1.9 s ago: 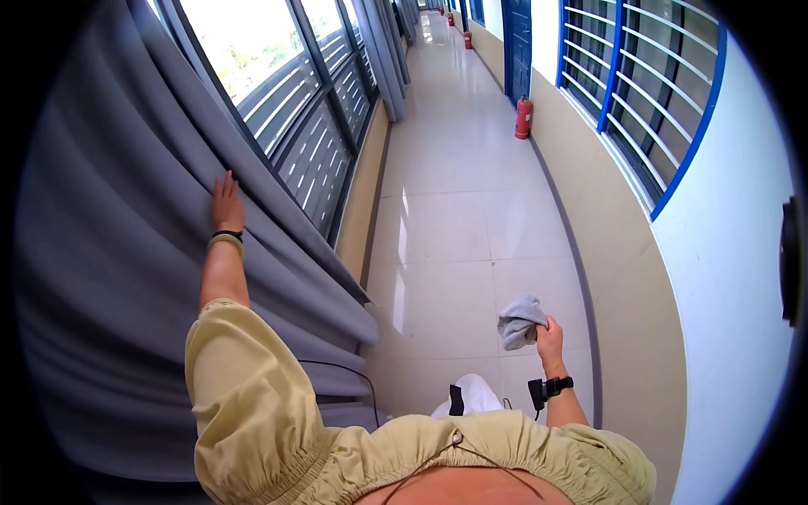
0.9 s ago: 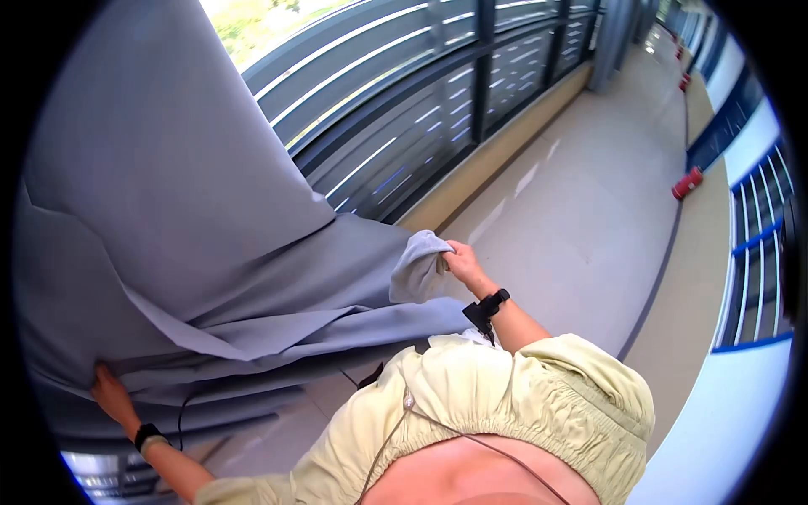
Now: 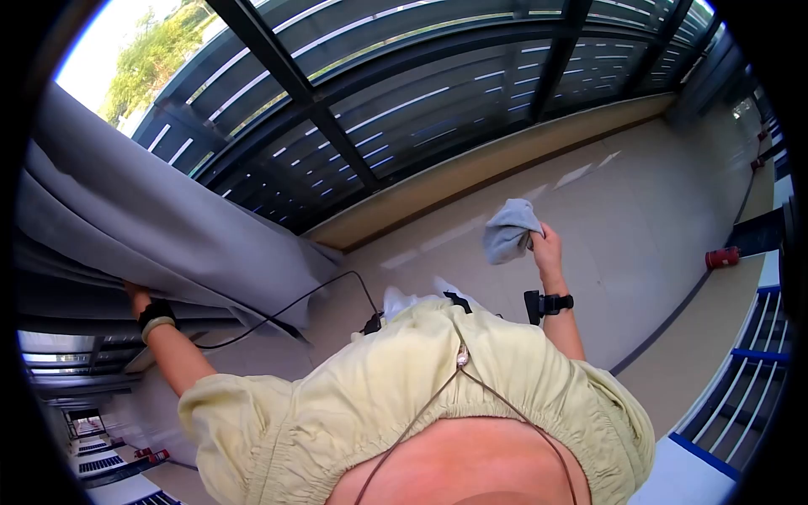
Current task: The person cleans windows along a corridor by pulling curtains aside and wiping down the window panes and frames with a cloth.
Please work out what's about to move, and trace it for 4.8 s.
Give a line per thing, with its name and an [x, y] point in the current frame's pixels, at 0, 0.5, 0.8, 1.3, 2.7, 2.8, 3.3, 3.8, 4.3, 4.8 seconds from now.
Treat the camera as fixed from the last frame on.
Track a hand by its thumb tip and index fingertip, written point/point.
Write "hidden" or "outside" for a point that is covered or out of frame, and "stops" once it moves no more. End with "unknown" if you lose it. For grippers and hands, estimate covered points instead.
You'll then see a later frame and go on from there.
gray cleaning cloth: [510, 231] [548, 160] [574, 118] [560, 26] outside outside outside [446, 15] outside outside
gray curtain: [151, 240] [181, 216] stops
left hand: [118, 256]/[117, 253] [533, 208]/[535, 164] [539, 125]/[539, 114] [540, 17]/[537, 10] outside outside outside [459, 36]/[443, 16] outside [450, 11]/outside
right hand: [529, 226]/[526, 222] [572, 173]/[566, 161] [601, 125]/[597, 115] [592, 33]/[592, 28] outside outside outside [483, 27]/[465, 10] outside [486, 8]/outside

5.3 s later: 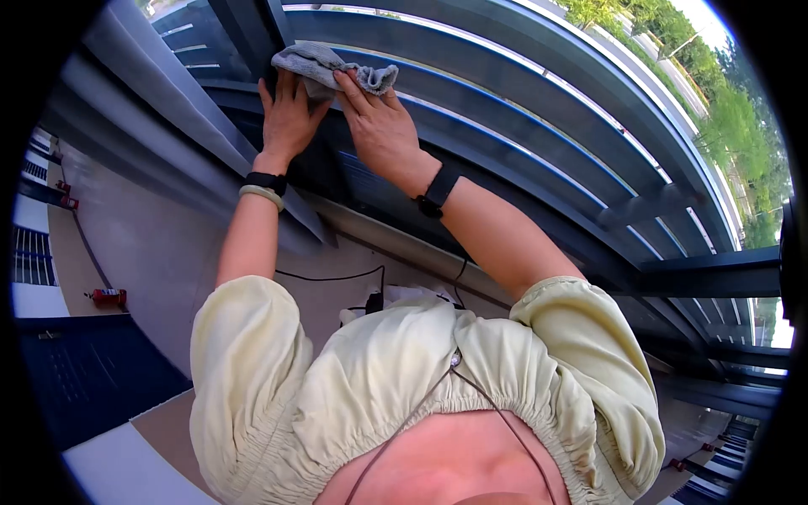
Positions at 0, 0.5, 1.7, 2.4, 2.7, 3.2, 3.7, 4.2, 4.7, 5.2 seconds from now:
gray cleaning cloth: [328, 69] [476, 169] [712, 325] [738, 290] [765, 299] [767, 333] [739, 338] [719, 299] [742, 323] [728, 337]
left hand: [329, 100]/[304, 72] [472, 210]/[470, 172] [694, 325]/[702, 329] [725, 302]/[738, 287] [751, 308]/[763, 292] [755, 341]/[765, 337] [734, 351]/[743, 351] [706, 296]/[715, 286] [730, 336]/[739, 333] [721, 352]/[725, 352]
right hand: [360, 120]/[342, 85] [496, 229]/[511, 200] [700, 350]/[717, 350] [718, 313]/[734, 306] [747, 319]/[759, 313] [755, 349]/[765, 345] [735, 351]/[742, 348] [708, 326]/[720, 319] [727, 344]/[739, 340] [710, 346]/[723, 344]

